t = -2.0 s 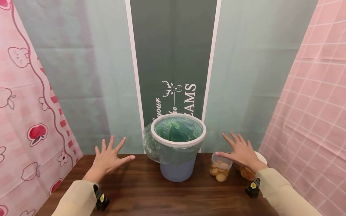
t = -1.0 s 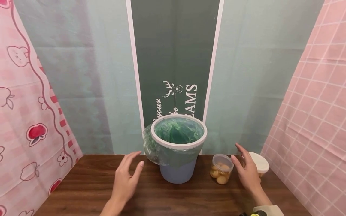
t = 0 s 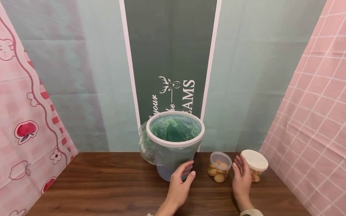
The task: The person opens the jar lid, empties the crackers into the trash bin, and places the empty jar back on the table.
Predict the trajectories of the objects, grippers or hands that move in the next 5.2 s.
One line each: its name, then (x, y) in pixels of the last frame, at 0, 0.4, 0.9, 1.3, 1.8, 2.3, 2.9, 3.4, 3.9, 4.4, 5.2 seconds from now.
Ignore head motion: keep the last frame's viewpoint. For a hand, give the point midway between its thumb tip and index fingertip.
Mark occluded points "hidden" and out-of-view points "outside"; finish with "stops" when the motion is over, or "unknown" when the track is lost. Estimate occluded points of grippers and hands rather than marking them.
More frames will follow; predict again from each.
clear plastic jar: (219, 169) (219, 169) (219, 169) (219, 169) (219, 169) (217, 173) (213, 177) (209, 182) (203, 186) (192, 190) (178, 188)
translucent round jar lid: (221, 160) (221, 160) (221, 160) (221, 160) (220, 161) (217, 165) (213, 169) (209, 173) (204, 177) (192, 181) (178, 179)
bunch of round crackers: (218, 172) (218, 172) (218, 172) (218, 172) (219, 173) (217, 177) (213, 181) (209, 185) (203, 190) (192, 193) (178, 192)
left hand: (198, 168) (206, 168) (212, 164) (213, 159) (216, 162) (213, 165) (210, 170) (205, 174) (199, 178) (187, 182) (173, 181)
right hand: (243, 160) (240, 162) (237, 160) (236, 160) (234, 163) (232, 166) (228, 170) (223, 174) (217, 179) (205, 182) (191, 180)

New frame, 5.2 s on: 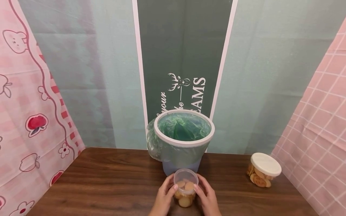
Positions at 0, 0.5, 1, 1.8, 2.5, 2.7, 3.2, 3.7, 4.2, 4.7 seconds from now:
right hand: (199, 182) (194, 185) (188, 192) (185, 194) stops

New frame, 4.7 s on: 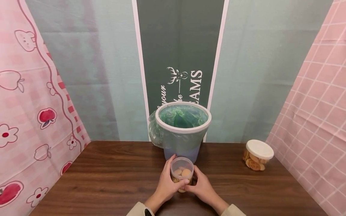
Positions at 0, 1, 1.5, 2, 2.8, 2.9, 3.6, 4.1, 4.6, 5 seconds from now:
translucent round jar lid: (182, 168) (183, 169) (182, 169) (182, 169) (182, 168) (182, 169) (182, 168) (182, 166) (177, 165) (165, 164)
left hand: (185, 168) (182, 168) (185, 169) (181, 167) (183, 168) (184, 168) (185, 168) (185, 167) (180, 166) (167, 165)

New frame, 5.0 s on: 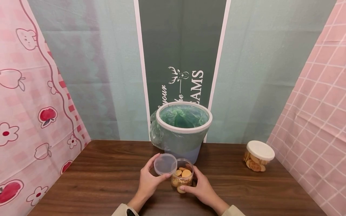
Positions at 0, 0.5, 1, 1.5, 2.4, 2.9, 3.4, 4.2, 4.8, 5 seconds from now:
clear plastic jar: (182, 176) (182, 176) (182, 175) (182, 175) (183, 176) (182, 176) (182, 176) (182, 176) (186, 178) (193, 176)
translucent round jar lid: (165, 164) (153, 159) (153, 162) (154, 164) stops
bunch of round crackers: (182, 179) (182, 179) (182, 178) (182, 178) (183, 179) (182, 179) (182, 179) (182, 179) (186, 181) (193, 179)
left hand: (168, 166) (155, 160) (155, 162) (157, 166) (157, 166) (148, 149) (155, 118) (161, 112) stops
right hand: (185, 177) (186, 177) (186, 177) (186, 177) (186, 177) (186, 177) (186, 177) (186, 177) (190, 178) (197, 177)

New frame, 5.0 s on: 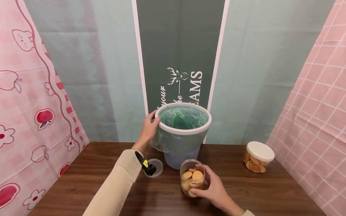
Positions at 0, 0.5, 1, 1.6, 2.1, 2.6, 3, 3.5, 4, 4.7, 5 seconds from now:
clear plastic jar: (192, 178) (203, 165) (218, 139) (221, 109) (214, 99) (205, 98) (202, 100) (200, 102) (200, 105) (199, 107) (198, 107)
bunch of round crackers: (192, 181) (203, 168) (217, 142) (222, 112) (218, 103) (207, 101) (203, 103) (200, 105) (201, 108) (195, 114) (189, 122)
right hand: (196, 179) (208, 166) (223, 138) (226, 108) (220, 100) (212, 101) (209, 102) (206, 103) (206, 105) (203, 106) (202, 105)

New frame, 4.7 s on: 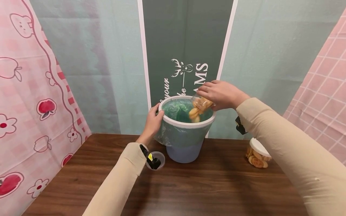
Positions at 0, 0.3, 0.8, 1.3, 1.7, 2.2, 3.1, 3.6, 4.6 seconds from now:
clear plastic jar: (204, 101) (203, 101) (203, 101) (208, 91) (219, 91) (231, 100) (229, 127) (222, 138) (220, 145)
bunch of round crackers: (200, 109) (193, 116) hidden hidden hidden hidden hidden hidden hidden
right hand: (208, 101) (207, 99) (207, 100) (215, 92) (223, 92) (235, 99) (234, 127) (228, 138) (226, 144)

